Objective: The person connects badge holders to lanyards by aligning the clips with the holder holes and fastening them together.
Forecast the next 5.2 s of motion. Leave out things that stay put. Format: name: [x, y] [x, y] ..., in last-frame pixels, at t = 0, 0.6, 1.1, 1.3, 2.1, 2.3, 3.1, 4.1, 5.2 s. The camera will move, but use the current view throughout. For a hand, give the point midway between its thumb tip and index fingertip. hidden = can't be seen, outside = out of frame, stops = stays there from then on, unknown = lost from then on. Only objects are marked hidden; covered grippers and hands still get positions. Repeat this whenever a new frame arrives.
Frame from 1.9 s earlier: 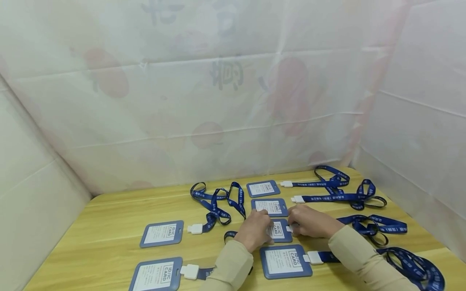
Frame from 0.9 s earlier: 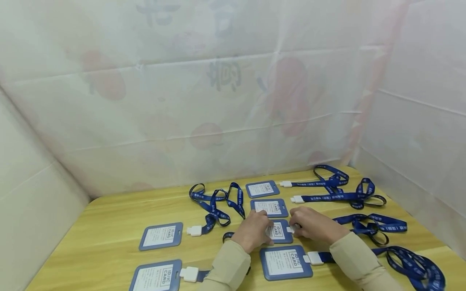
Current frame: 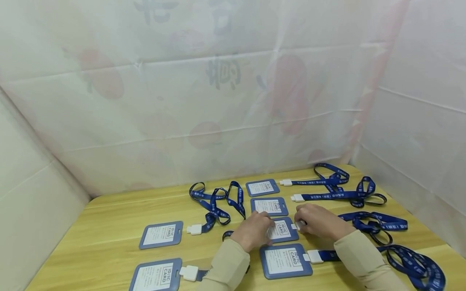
left hand: [277, 240] [277, 241] [277, 240] [277, 240] [279, 228] [277, 223] [270, 215] [267, 212] [266, 214]
right hand: [302, 231] [302, 231] [301, 231] [301, 231] [304, 230] [305, 220] [302, 211] [300, 206] [300, 201]

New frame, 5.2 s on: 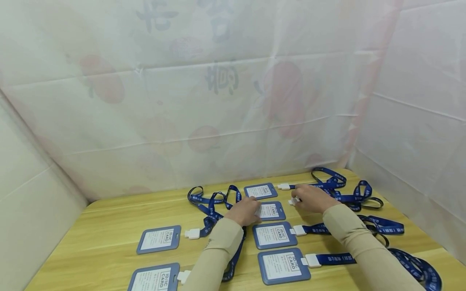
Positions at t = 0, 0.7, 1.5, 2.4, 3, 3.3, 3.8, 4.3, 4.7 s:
right hand: [298, 205] [297, 206] [297, 205] [296, 209] [295, 210] [295, 210] [293, 210] stops

